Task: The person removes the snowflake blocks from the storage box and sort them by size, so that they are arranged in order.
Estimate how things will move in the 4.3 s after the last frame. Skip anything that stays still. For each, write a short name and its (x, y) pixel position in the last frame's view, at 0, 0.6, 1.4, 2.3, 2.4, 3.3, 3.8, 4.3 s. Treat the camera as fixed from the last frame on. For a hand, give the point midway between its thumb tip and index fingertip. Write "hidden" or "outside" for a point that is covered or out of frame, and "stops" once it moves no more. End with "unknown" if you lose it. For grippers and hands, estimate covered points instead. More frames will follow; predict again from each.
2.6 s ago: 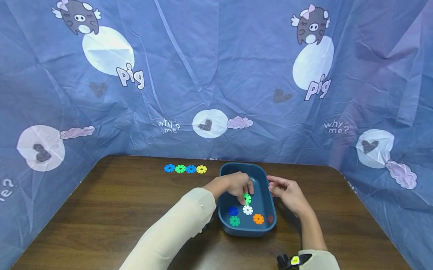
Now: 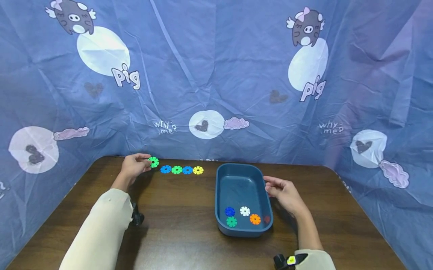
white snowflake block: (245, 211) (245, 211) (245, 211) (245, 211) (245, 211) (246, 211) (246, 210) (246, 195)
left hand: (153, 159) (153, 164) (155, 160) (211, 169) (217, 172) (246, 209) (246, 209) (244, 192)

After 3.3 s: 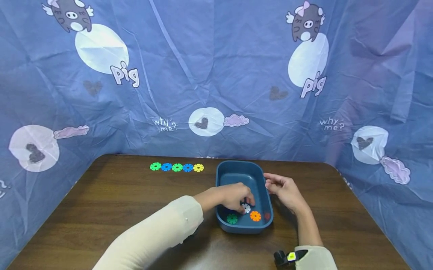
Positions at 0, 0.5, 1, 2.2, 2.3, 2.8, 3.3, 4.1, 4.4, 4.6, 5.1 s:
white snowflake block: (246, 208) (247, 207) (246, 193) (163, 156) (155, 157) (141, 164) (145, 166) stops
left hand: (247, 206) (246, 206) (244, 189) (162, 154) (154, 155) (142, 163) (145, 164) (164, 153) (191, 158) (208, 165) (235, 184)

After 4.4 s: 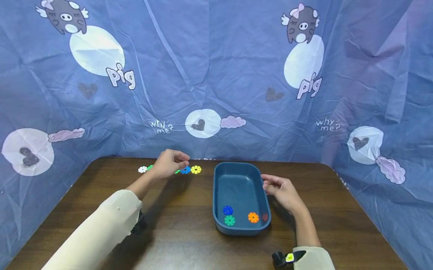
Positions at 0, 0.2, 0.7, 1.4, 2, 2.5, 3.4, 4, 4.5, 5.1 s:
orange snowflake block: (253, 218) (253, 218) (253, 218) (253, 218) (253, 218) (252, 214) (242, 184) (184, 161) (143, 161) (132, 168)
left hand: (188, 160) (205, 167) (232, 186) (249, 207) (250, 213) (248, 210) (237, 180) (182, 158) (143, 159) (134, 166)

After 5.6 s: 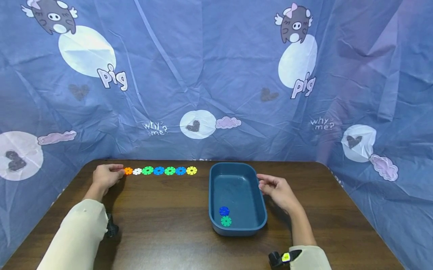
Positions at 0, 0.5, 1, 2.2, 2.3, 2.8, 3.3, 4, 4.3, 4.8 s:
dark green snowflake block: (226, 221) (226, 221) (226, 221) (226, 221) (227, 222) (230, 220) (236, 213) (239, 212) (241, 211) (243, 198)
left hand: (127, 168) (147, 155) (192, 160) (229, 210) (228, 212) (231, 215) (236, 208) (237, 210) (239, 208) (239, 192)

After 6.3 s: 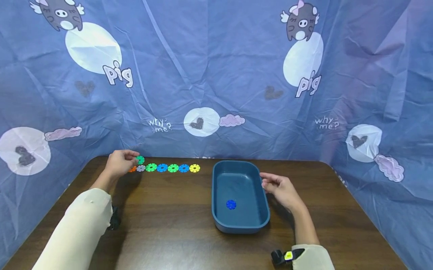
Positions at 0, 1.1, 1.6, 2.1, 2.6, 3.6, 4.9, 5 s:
dark green snowflake block: (140, 160) (123, 167) stops
left hand: (141, 158) (123, 164) (123, 162) (151, 150) (185, 152) (230, 190) (232, 204) (234, 204)

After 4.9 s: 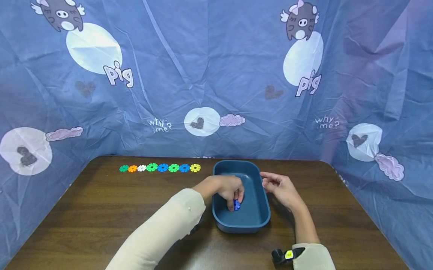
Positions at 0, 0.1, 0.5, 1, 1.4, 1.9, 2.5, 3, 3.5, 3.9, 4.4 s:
dark blue snowflake block: (236, 205) (237, 205) (243, 198) (230, 178) (205, 167) (169, 160) (127, 160) (114, 165) stops
left hand: (233, 203) (234, 203) (241, 193) (226, 173) (203, 163) (168, 157) (129, 158) (115, 164) (115, 167) stops

